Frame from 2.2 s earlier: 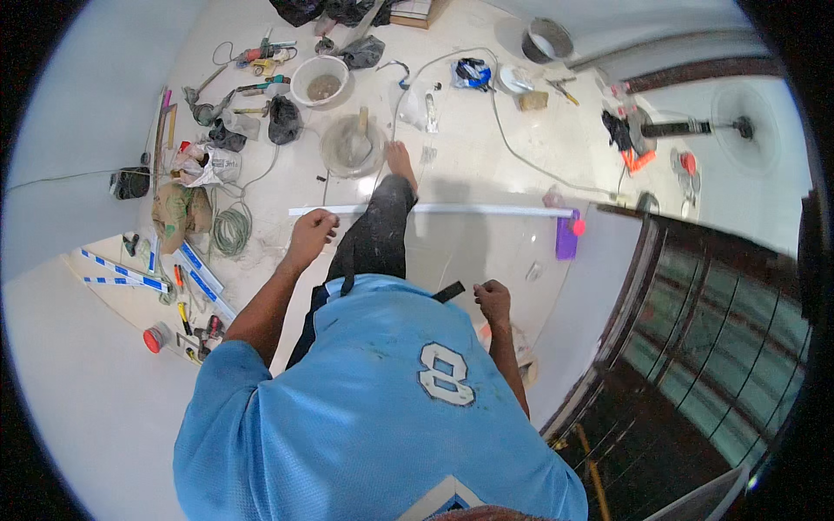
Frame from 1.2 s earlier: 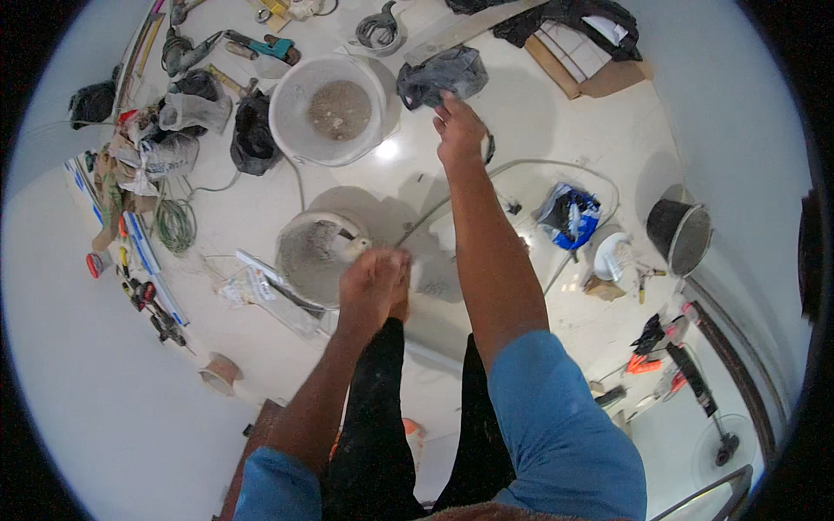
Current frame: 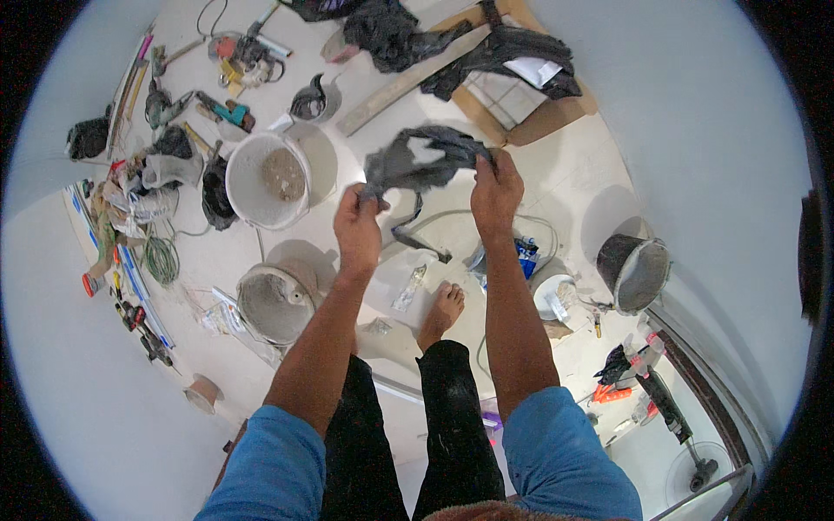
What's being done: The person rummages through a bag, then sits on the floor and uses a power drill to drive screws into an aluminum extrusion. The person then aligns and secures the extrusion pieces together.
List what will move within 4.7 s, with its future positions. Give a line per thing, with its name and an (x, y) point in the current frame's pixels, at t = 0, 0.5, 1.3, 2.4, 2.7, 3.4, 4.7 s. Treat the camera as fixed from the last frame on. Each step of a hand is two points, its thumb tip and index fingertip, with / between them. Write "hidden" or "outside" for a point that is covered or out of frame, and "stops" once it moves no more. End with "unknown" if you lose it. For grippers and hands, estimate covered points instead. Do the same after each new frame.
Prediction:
dark gray plastic bag: (424, 156) (506, 198) hidden (459, 167) stops
black tote bag with purple lettering: (317, 8) (317, 8) outside (286, 10) (287, 13) (336, 17) (334, 26)
left hand: (371, 198)/(376, 188) (470, 245)/(464, 228) (293, 5)/outside (249, 42)/(258, 30) (272, 45)/(279, 33) (284, 12)/outside (303, 45)/(323, 18)
right hand: (479, 160)/(483, 159) (543, 178)/(556, 165) (343, 1)/outside (316, 4)/outside (287, 2)/(289, 1) (336, 31)/(337, 17) (348, 26)/(353, 23)

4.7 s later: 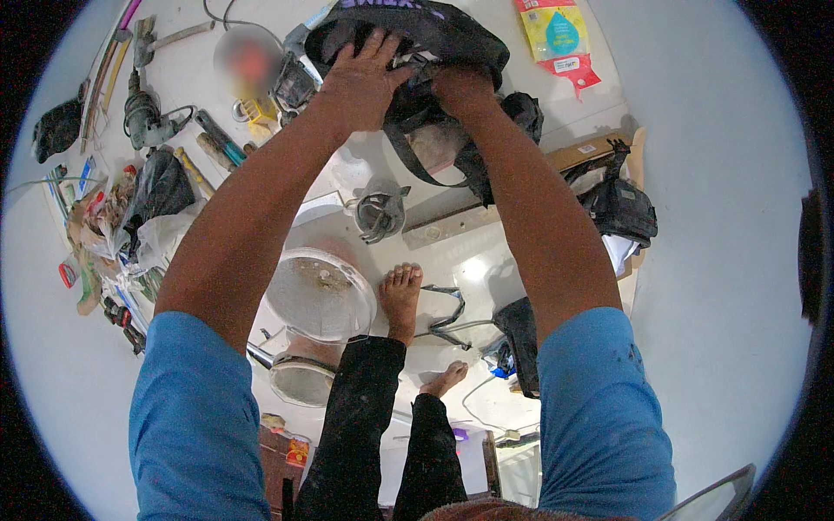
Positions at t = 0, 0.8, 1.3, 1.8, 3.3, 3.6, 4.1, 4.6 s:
black tote bag with purple lettering: (409, 55) (408, 68) (410, 73) (387, 71) (371, 64) (386, 58) (397, 49) (453, 75)
left hand: (375, 104)/(415, 67) (372, 79)/(391, 62) (369, 88)/(392, 83) (328, 106)/(362, 93) (311, 94)/(310, 44) (333, 81)/(330, 39) (313, 42)/(314, 11) outside
right hand: (439, 78)/(443, 71) (433, 87)/(439, 90) (449, 94)/(447, 86) (422, 91)/(419, 88) (347, 45)/(358, 25) (372, 42)/(380, 19) (431, 13)/outside (440, 75)/(436, 43)

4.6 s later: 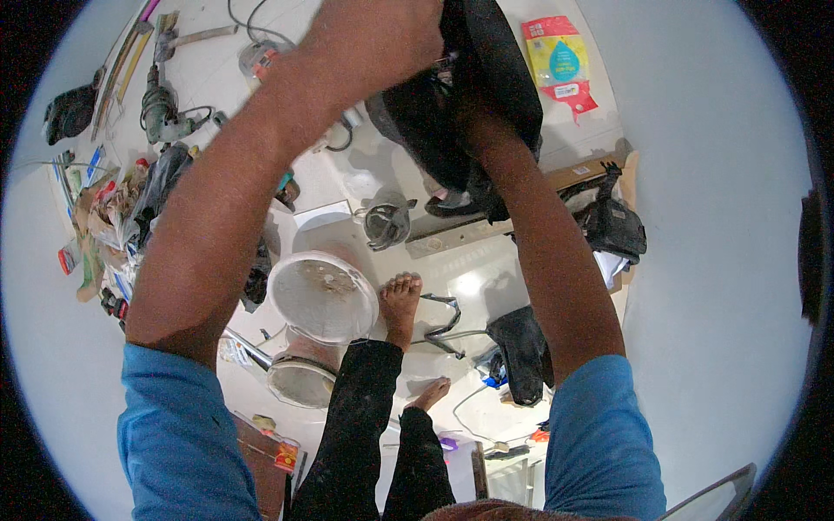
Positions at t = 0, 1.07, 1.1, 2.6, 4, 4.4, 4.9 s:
black tote bag with purple lettering: (463, 98) (428, 96) stops
left hand: (407, 18)/outside (435, 217)/(508, 170) (459, 261)/(536, 224) (232, 484)/(227, 479) outside outside (291, 504)/(295, 500)
right hand: (450, 96)/(448, 65) (566, 238)/(576, 213) (557, 251)/(564, 229) (571, 382)/(568, 374) (516, 421)/(518, 412) (483, 439)/(486, 433) (327, 487)/(331, 475)

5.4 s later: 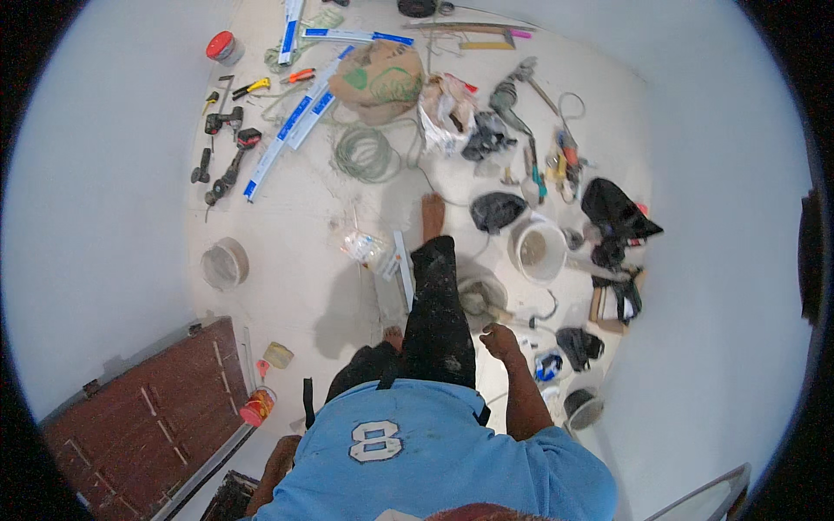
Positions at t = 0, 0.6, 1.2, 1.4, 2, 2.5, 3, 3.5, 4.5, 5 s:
left hand: (305, 441)/(305, 446) (299, 325)/(296, 324) (219, 314)/(222, 316) (199, 326)/(209, 326) (190, 260)/(192, 263) (219, 266)/(214, 261) (222, 264)/(218, 262) (218, 264)/(215, 262) (190, 244)/(192, 254) (178, 218)/(182, 233)
right hand: (479, 338)/(485, 335) (502, 182)/(501, 180) (444, 269)/(444, 268) (379, 254)/(390, 254) (294, 185)/(304, 185) (280, 187)/(285, 188) (258, 216)/(268, 214) (282, 202)/(293, 197) (300, 225)/(307, 233) (294, 297)/(297, 309)

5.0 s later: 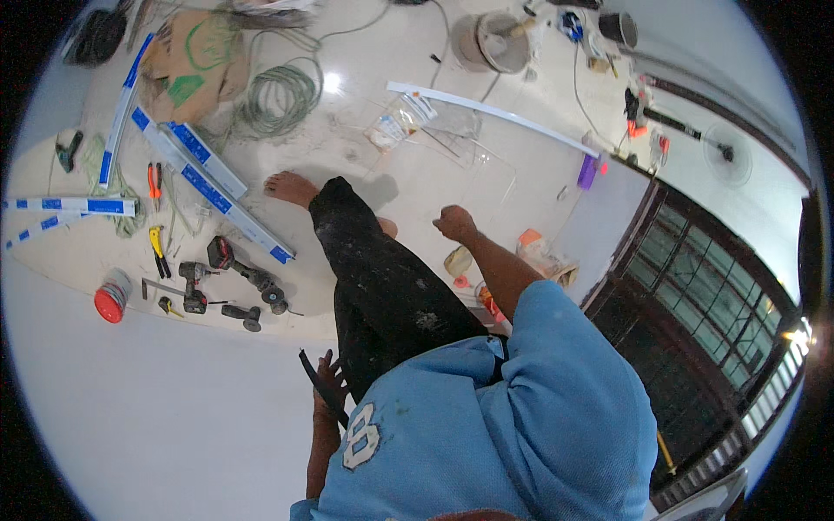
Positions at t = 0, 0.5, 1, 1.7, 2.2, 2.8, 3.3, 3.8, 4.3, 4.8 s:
left hand: (318, 358)/(331, 351) (379, 344)/(368, 333) (432, 299)/(417, 296) (473, 268)/(449, 272) (467, 297)/(449, 300) (430, 274)/(414, 263) (559, 224)/(544, 221) (616, 325)/(606, 321) (620, 332)/(612, 325) (532, 259)/(524, 252)
right hand: (432, 224)/(442, 224) (472, 244)/(474, 244) (500, 239)/(499, 238) (488, 274)/(483, 275) (531, 272)/(524, 269) (588, 257)/(586, 259) (623, 244)/(618, 244) (645, 261)/(640, 261) (658, 243)/(652, 246) (617, 188)/(612, 185)

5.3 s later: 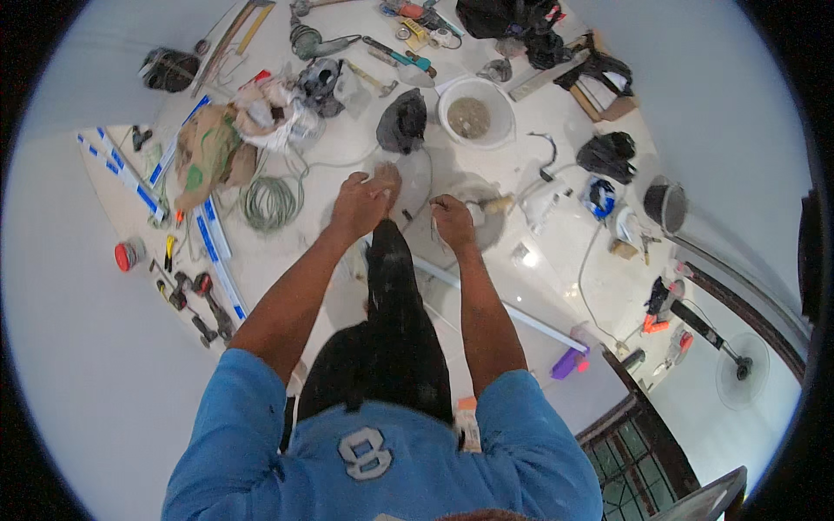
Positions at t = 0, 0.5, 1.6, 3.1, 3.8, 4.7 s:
small filled black plastic bag: (403, 122) (400, 120) (413, 128) (402, 118) (404, 116) (371, 98)
left hand: (385, 193)/(388, 180) (393, 113)/(386, 93) (406, 130)/(403, 104) (388, 123)/(385, 95) (390, 126)/(388, 100) (343, 158)/(328, 141)
right hand: (434, 207)/(431, 204) (406, 125)/(409, 126) (415, 128)/(426, 122) (414, 105)/(414, 106) (423, 115)/(430, 115) (362, 122)/(370, 123)

